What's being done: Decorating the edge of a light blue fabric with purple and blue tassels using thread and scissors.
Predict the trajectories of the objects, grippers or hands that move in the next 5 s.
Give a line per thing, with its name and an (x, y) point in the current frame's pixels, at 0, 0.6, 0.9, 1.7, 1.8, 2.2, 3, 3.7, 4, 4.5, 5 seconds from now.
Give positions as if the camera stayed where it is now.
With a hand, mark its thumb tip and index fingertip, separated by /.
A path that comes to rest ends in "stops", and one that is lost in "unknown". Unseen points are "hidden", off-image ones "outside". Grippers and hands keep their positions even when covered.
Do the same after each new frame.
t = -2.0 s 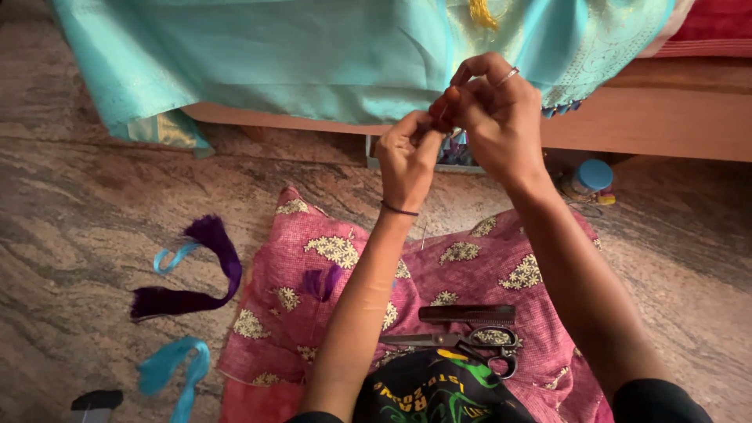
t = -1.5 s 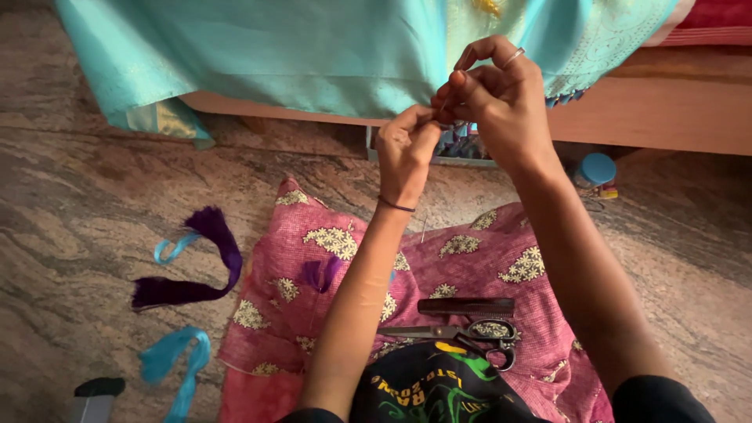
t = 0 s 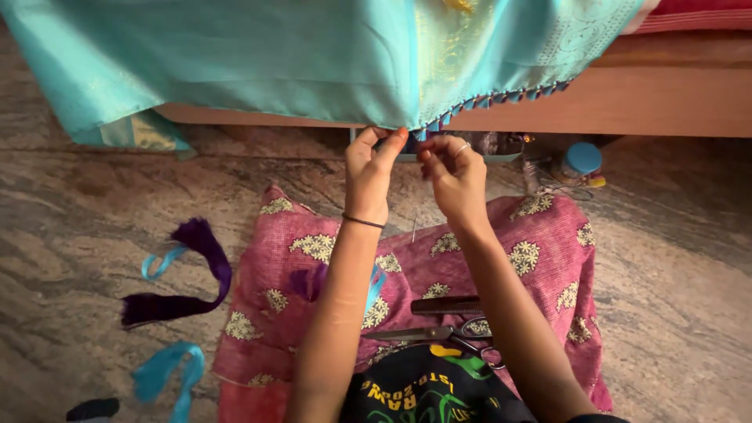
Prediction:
short purple thread bunch: (416, 146) (418, 154) (414, 149) (421, 139) (432, 134) (423, 124) (415, 120) (426, 141) (421, 147) (405, 147) (419, 134)
left hand: (403, 132)/(405, 129) (405, 135)/(407, 140) (406, 136)/(408, 140) (430, 139)/(436, 124) (428, 136)/(441, 122) (412, 125)/(422, 114) (403, 119)/(422, 109) (419, 127)/(399, 125) (412, 129)/(396, 138) (404, 139)/(391, 147) (413, 123)/(418, 131)
right hand: (425, 152)/(423, 148) (423, 148)/(423, 149) (421, 145)/(427, 133) (458, 114)/(456, 109) (450, 106)/(451, 96) (431, 82)/(434, 72) (437, 22)/(429, 28) (472, 155)/(475, 152) (415, 205)/(409, 202) (408, 127)/(403, 128) (411, 149)/(413, 146)

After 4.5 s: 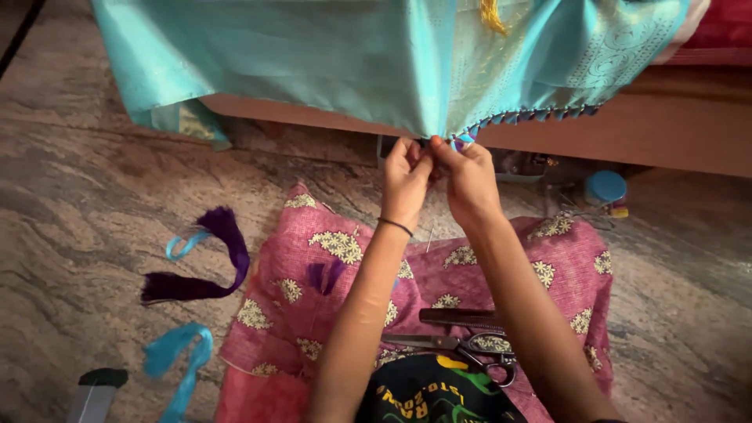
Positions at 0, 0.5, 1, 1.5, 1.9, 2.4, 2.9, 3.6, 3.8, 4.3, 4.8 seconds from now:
light blue silk fabric: (376, 61) (378, 67) (373, 74) (375, 67) (377, 59) (377, 68) (377, 79) (365, 81) (367, 84) (373, 87) (373, 88)
short purple thread bunch: (432, 159) (448, 148) (443, 155) (449, 154) (445, 155) (445, 157) (444, 154) (438, 152) (443, 146) stops
dark brown comb: (463, 317) (463, 317) (463, 317) (472, 221) (488, 167) (481, 183) (473, 172) (496, 296) (410, 241) stops
left hand: (432, 151)/(418, 158) (442, 137)/(446, 145) (442, 136)/(450, 137) (445, 134)/(452, 141) (437, 133)/(446, 137) (443, 134)/(450, 141) (444, 136)/(449, 144) (440, 143)/(449, 144) (443, 153)/(451, 151) (432, 150)/(443, 138) (444, 147)/(439, 141)
right hand: (438, 140)/(433, 140) (437, 161)/(440, 159) (456, 204)/(449, 177) (499, 241)/(489, 226) (518, 167)/(491, 150) (505, 185)/(497, 173) (495, 174)/(477, 161) (487, 288)/(459, 244) (476, 230)/(464, 217) (440, 160)/(430, 156) (459, 160)/(454, 152)

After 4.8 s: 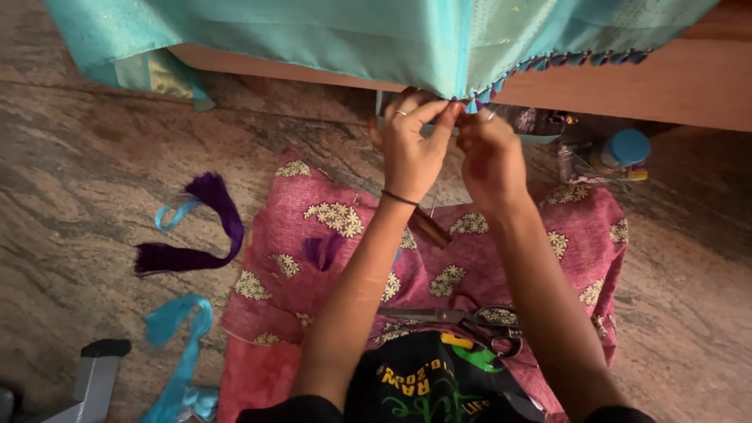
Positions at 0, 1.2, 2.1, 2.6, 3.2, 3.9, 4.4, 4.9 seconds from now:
light blue silk fabric: (376, 41) (465, 78) (386, 27) (386, 34) (387, 37) (389, 34) (381, 30) (393, 27)
light blue thread bunch: (398, 255) (398, 255) (517, 102) (457, 145) (446, 149) (463, 120) (435, 124) (454, 156)
left hand: (456, 110)/(450, 103) (464, 87)/(465, 82) (458, 108)/(456, 104) (454, 109)/(452, 105) (457, 110)/(457, 108) (462, 110)/(457, 106) (460, 113)/(457, 105) (483, 117)/(491, 107)
right hand: (472, 124)/(467, 115) (361, 327)/(341, 312) (466, 111)/(472, 106) (458, 110)/(461, 102) (461, 111)/(461, 104) (460, 111)/(469, 87) (467, 99)/(461, 92) (512, 92)/(506, 87)

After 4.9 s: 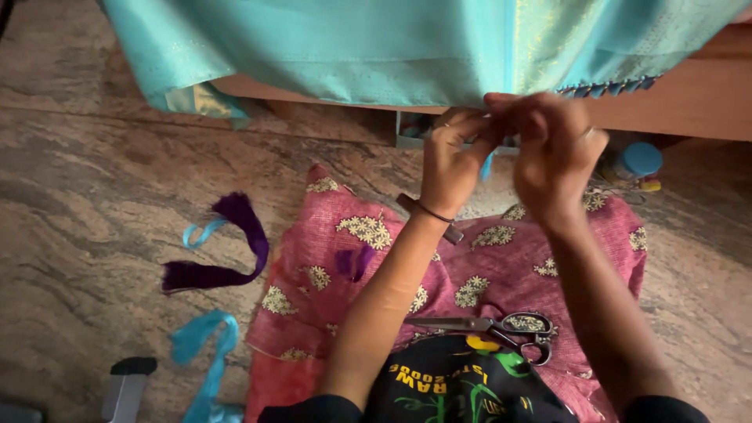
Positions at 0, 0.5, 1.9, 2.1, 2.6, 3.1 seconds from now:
light blue thread bunch: (486, 162) (485, 137) (537, 111) (533, 111) (545, 112) hidden
left hand: (497, 130)/(505, 121) (501, 122)/(511, 117) (529, 124)/(534, 117) (522, 124)/(525, 120) (534, 127)/(537, 117) (527, 126)/(537, 114)
right hand: (527, 106)/(521, 101) (521, 98)/(509, 97) (599, 72)/(610, 70) (576, 85)/(595, 71) (588, 86)/(600, 68) (559, 97)/(543, 94)

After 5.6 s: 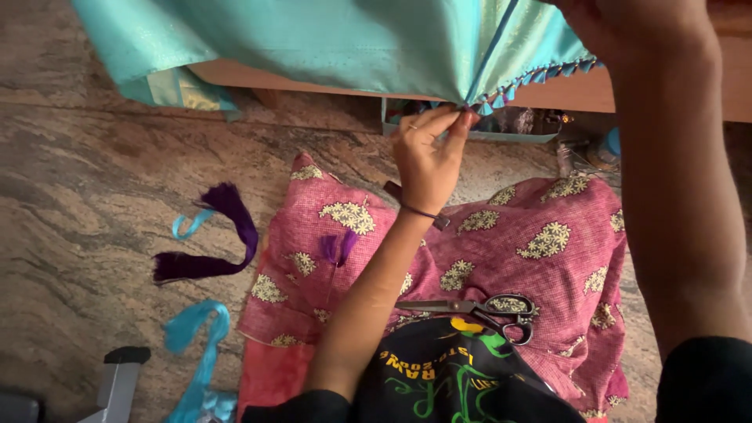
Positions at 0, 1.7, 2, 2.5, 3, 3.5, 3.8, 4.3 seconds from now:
light blue silk fabric: (364, 45) (345, 58) (351, 60) (362, 47) (354, 51) (358, 59) (356, 56) (367, 54)
short purple thread bunch: (471, 116) (473, 140) (463, 144) (464, 147) (463, 149) (471, 151) (474, 148) (469, 140)
light blue thread bunch: hidden (513, 90) (499, 135) (489, 119) (511, 122) (504, 81) (496, 99) (453, 187)
left hand: (470, 117)/(471, 114) (467, 124)/(475, 129) (455, 129)/(465, 129) (451, 128)/(463, 131) (457, 134)/(461, 141) (472, 135)/(477, 136) (473, 135)/(478, 134) (461, 135)/(473, 128)

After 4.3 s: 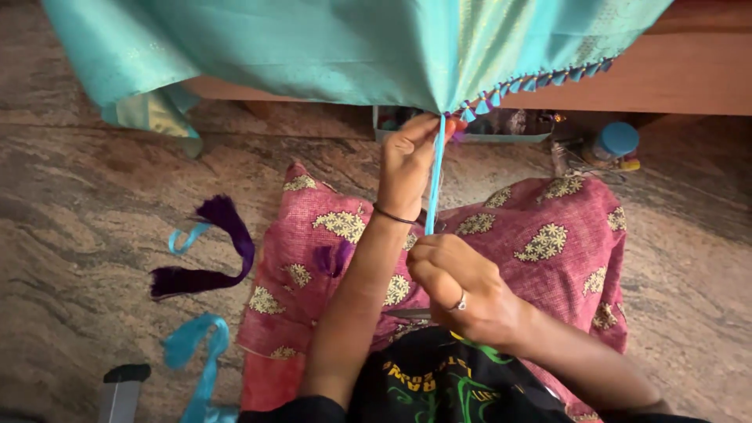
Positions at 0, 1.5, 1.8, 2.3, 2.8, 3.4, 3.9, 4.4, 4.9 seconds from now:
light blue silk fabric: (353, 52) (339, 61) (346, 52) (346, 55) (343, 51) (346, 58) (345, 69) (353, 55) (350, 58)
short purple thread bunch: (455, 133) hidden hidden hidden hidden (462, 109) stops
dark brown comb: (413, 205) (413, 205) (413, 205) (413, 205) (413, 205) (413, 205) (413, 205) (429, 204) (431, 203)
light blue thread bunch: (436, 176) (444, 132) (446, 132) (453, 125) (451, 111) (451, 125) (454, 139) (448, 154) (440, 158)
left hand: (447, 128)/(459, 121) (438, 131)/(442, 119) (441, 139)/(443, 122) (455, 131)/(446, 117) (449, 120)/(446, 117) (429, 96)/(441, 94) (450, 98)/(459, 102) (448, 99)/(450, 109) (444, 100)/(446, 115)
right hand: (428, 287)/(410, 267) (442, 108)/(440, 118) (442, 109)/(437, 115) (445, 104)/(445, 114) (445, 99)/(440, 104) (453, 121)/(443, 124) (452, 168)/(447, 155) (448, 218)/(449, 203) (437, 217)/(441, 208)

